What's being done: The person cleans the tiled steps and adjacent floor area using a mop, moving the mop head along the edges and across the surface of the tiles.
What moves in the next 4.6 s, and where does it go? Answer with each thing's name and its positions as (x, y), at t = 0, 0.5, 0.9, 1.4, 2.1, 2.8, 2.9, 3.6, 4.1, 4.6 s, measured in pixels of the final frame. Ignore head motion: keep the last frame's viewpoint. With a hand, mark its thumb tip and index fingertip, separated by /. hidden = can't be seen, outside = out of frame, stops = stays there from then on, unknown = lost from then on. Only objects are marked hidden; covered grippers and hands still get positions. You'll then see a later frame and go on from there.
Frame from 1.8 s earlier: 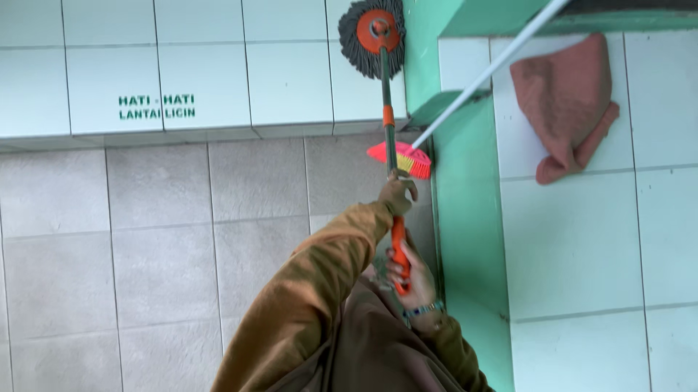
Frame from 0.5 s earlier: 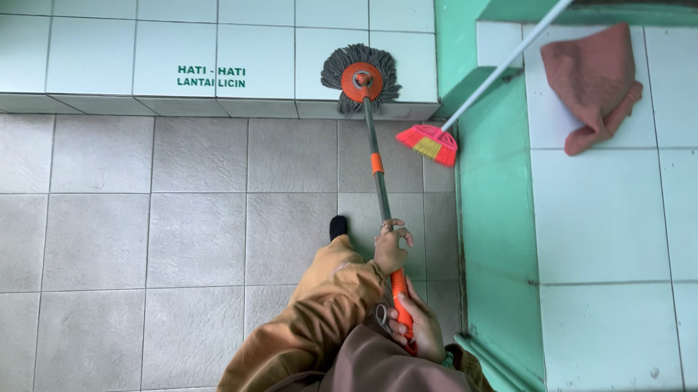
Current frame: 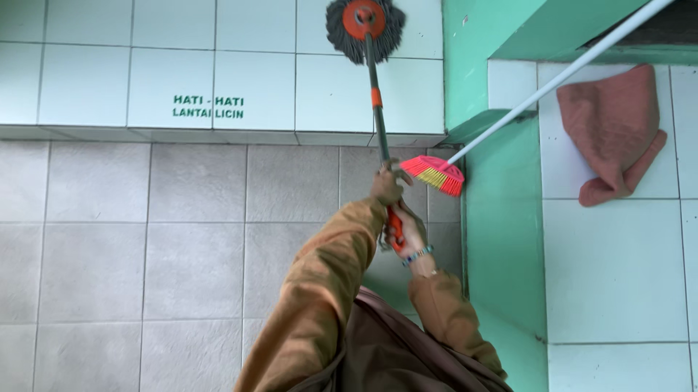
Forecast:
orange and grey spin mop: (376, 98) (374, 122) (370, 201) (293, 177) (400, 160) (426, 151) (418, 130) (343, 84) (295, 121) (321, 170)
left hand: (397, 188)/(409, 182) (404, 218)/(399, 212) (426, 317)/(417, 314) (358, 258)/(355, 242) (422, 260)/(437, 251) (432, 248)/(448, 242) (428, 219)/(442, 216) (349, 179)/(346, 170) (345, 201)/(354, 191) (389, 259)/(401, 252)
right hand: (395, 203)/(390, 199) (392, 247)/(387, 260) (420, 358)/(413, 339) (358, 294)/(357, 274) (427, 294)/(419, 284) (432, 287)/(425, 272) (424, 257)/(418, 245) (346, 195)/(341, 196) (347, 250)/(349, 221) (397, 318)/(402, 274)

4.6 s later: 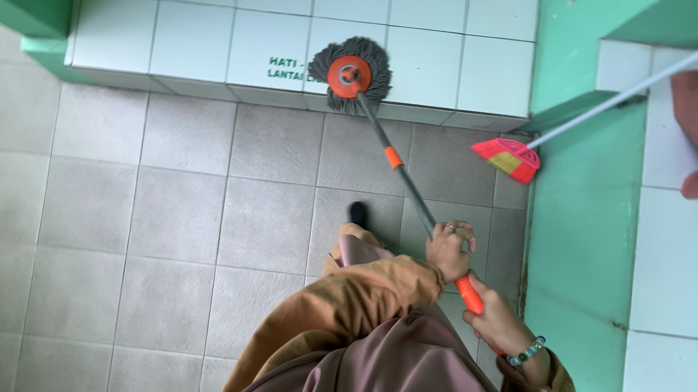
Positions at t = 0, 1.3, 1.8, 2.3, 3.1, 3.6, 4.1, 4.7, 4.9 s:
orange and grey spin mop: (393, 158) (186, 28) (302, 42) (340, 120) (229, 146) (184, 24) (155, 69) (121, 145) (109, 113)
left hand: (456, 255)/(469, 249) (245, 107)/(236, 87) (338, 136)/(341, 125) (351, 206)/(356, 199) (280, 218)/(280, 209) (213, 111)/(215, 99) (189, 173)/(198, 168) (162, 235)/(171, 215) (166, 205)/(177, 187)
right hand: (462, 315)/(468, 272) (244, 136)/(242, 110) (318, 173)/(332, 148) (318, 250)/(336, 229) (257, 277)/(270, 245) (203, 121)/(203, 109) (190, 184)/(192, 175) (157, 273)/(180, 238) (150, 237)/(161, 217)

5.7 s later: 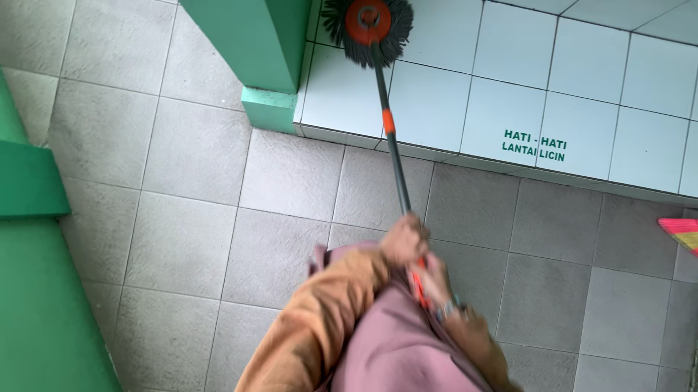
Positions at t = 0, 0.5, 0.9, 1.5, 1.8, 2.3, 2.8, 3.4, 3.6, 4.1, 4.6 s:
orange and grey spin mop: (388, 122) (361, 145) (361, 87) (358, 123) (352, 88) (357, 184) (350, 104) (355, 226) (356, 230) (358, 136) (353, 106)
left hand: (422, 247)/(419, 244) (408, 271)/(403, 268) (402, 197)/(396, 197) (403, 235)/(396, 233) (398, 204)/(391, 205) (415, 315)/(410, 314) (389, 211)/(390, 204) (387, 328)/(386, 315) (384, 323)/(386, 312) (389, 230)/(388, 223) (382, 200)/(380, 195)
right hand: (413, 265)/(415, 265) (402, 283)/(398, 290) (398, 213)/(394, 215) (402, 246)/(396, 246) (391, 223)/(385, 224) (421, 335)/(412, 326) (380, 221)/(375, 222) (385, 354)/(381, 335) (380, 355)/(380, 330) (386, 253)/(384, 237) (376, 218)/(373, 209)

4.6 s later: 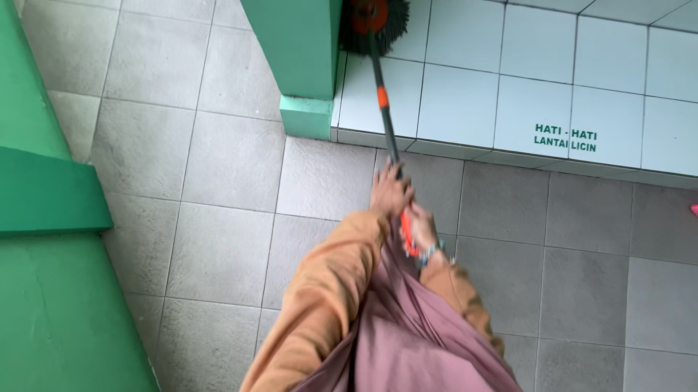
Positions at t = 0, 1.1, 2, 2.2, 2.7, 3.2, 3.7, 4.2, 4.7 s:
orange and grey spin mop: (383, 98) (444, 229) (435, 174) (410, 158) (526, 143) (597, 135) (477, 107) (436, 107) (536, 132)
left hand: (412, 187)/(408, 184) (473, 322)/(468, 305) (456, 259)/(438, 244) (446, 231)/(417, 212) (526, 223)/(507, 201) (571, 214)/(563, 215) (479, 194)/(466, 190) (459, 187)/(438, 170) (526, 226)/(509, 200)
right hand: (409, 203)/(404, 196) (482, 378)/(475, 359) (471, 322)/(472, 290) (471, 275)/(469, 277) (540, 265)/(540, 271) (560, 247)/(558, 244) (484, 240)/(482, 228) (486, 234)/(481, 227) (532, 272)/(535, 279)

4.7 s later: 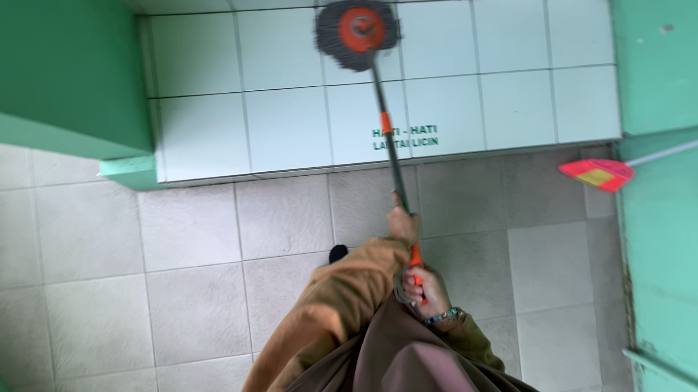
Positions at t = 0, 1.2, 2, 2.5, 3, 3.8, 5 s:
orange and grey spin mop: (386, 122) (586, 93) (615, 187) (568, 208) (540, 243) (473, 252) (579, 223)
left hand: (409, 216)/(390, 194) (552, 177)/(540, 150) (584, 262)/(574, 266) (538, 295)/(521, 285) (521, 341)/(516, 312) (432, 370)/(420, 362) (524, 336)/(516, 335)
right hand: (408, 270)/(413, 276) (553, 195)/(537, 199) (605, 298)/(588, 304) (573, 308)/(554, 312) (498, 293)/(508, 299) (443, 286)/(451, 292) (546, 257)/(556, 264)

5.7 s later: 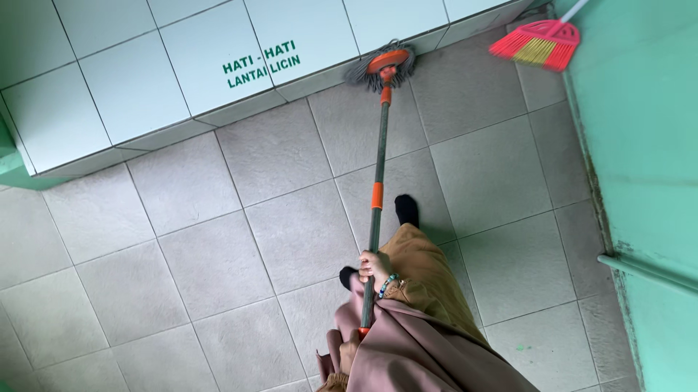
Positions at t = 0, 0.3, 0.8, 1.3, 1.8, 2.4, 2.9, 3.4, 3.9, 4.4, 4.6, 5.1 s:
orange and grey spin mop: (377, 196) (416, 163) (397, 165) (229, 223) (280, 204) (152, 262) (32, 294) (58, 304) outside outside outside outside
left hand: (381, 320)/(378, 318) (389, 322)/(385, 320) (389, 319)/(387, 316) (294, 345)/(287, 350) (279, 290)/(282, 281) outside (113, 349)/(112, 348) (123, 324)/(141, 329) outside outside outside outside
right hand: (361, 250)/(371, 255) (396, 217)/(408, 222) (381, 219)/(393, 222) (252, 264)/(269, 262) (271, 213)/(285, 211) (191, 274)/(205, 269) (101, 294)/(103, 292) (119, 314)/(126, 317) (54, 367)/(51, 365) (69, 288)/(67, 283) (63, 277)/(61, 272) (33, 323)/(41, 325)

